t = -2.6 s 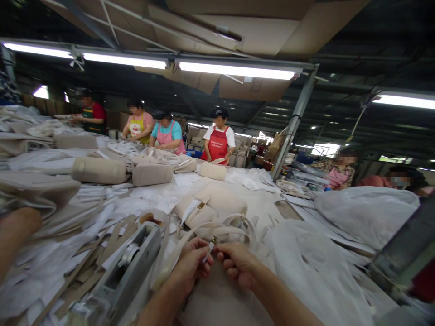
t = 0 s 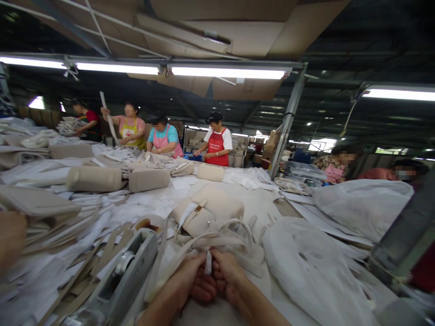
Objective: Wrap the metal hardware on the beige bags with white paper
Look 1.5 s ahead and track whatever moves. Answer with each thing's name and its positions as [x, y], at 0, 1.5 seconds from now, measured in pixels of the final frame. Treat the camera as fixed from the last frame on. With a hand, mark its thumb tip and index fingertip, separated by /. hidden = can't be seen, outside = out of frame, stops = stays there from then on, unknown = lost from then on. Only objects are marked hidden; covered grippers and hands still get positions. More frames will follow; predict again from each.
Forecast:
left hand: [214, 247]/[217, 271] [215, 280]/[215, 269]

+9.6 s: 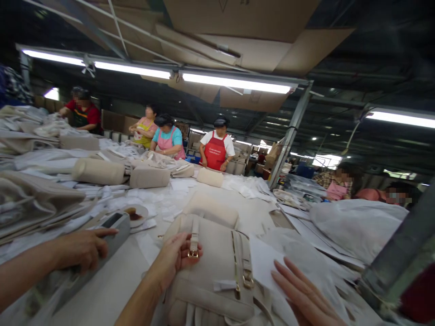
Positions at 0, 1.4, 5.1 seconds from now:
beige handbag with gold hardware: [212, 267] [214, 245] [217, 249]
white paper sheet: hidden [199, 233] [183, 255]
left hand: [189, 232]/[192, 236] [199, 240]/[194, 241] [193, 244]/[186, 241]

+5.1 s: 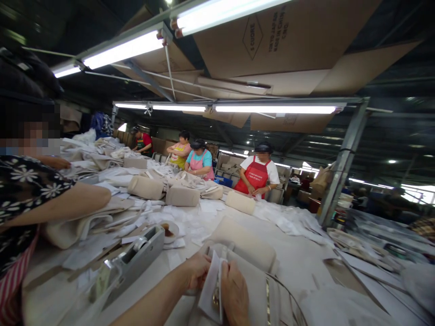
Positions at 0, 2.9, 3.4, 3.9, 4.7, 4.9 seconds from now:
beige handbag with gold hardware: [250, 290] hidden hidden [241, 296] [238, 293] [239, 297]
white paper sheet: [211, 285] hidden hidden [221, 280] stops

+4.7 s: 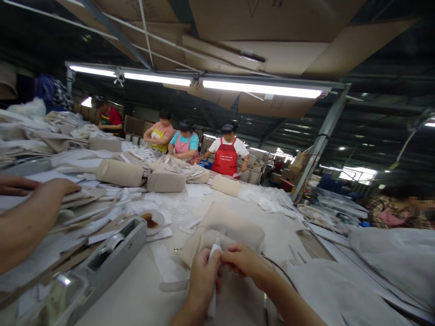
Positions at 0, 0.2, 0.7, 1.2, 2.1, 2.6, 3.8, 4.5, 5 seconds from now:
beige handbag with gold hardware: [235, 285] [236, 289] [235, 292] [236, 285] [242, 269] [237, 295] [239, 316] [241, 298] outside
left hand: [220, 246]/[220, 262] [218, 246]/[218, 259] [218, 243]/[221, 254] [220, 247]/[223, 247] [216, 252]/[221, 243] [217, 251]/[205, 235] [216, 275]/[219, 281] [218, 274]/[210, 285] [218, 276]/[211, 285]
right hand: [222, 258]/[227, 267] [223, 262]/[223, 269] [218, 257]/[221, 260] [219, 258]/[219, 257] [219, 245]/[217, 250] [217, 244]/[214, 242] [216, 293]/[212, 284] [206, 265]/[211, 282] [211, 280]/[210, 289]

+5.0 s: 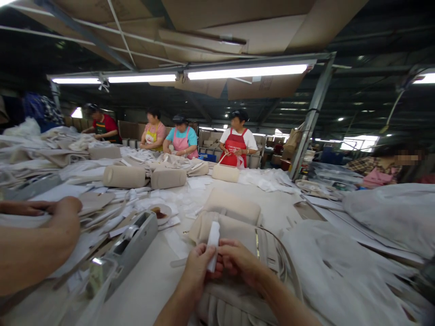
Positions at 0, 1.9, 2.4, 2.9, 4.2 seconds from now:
beige handbag with gold hardware: [235, 276] hidden hidden [236, 263] [241, 273]
right hand: [213, 246]/[214, 253] outside unknown

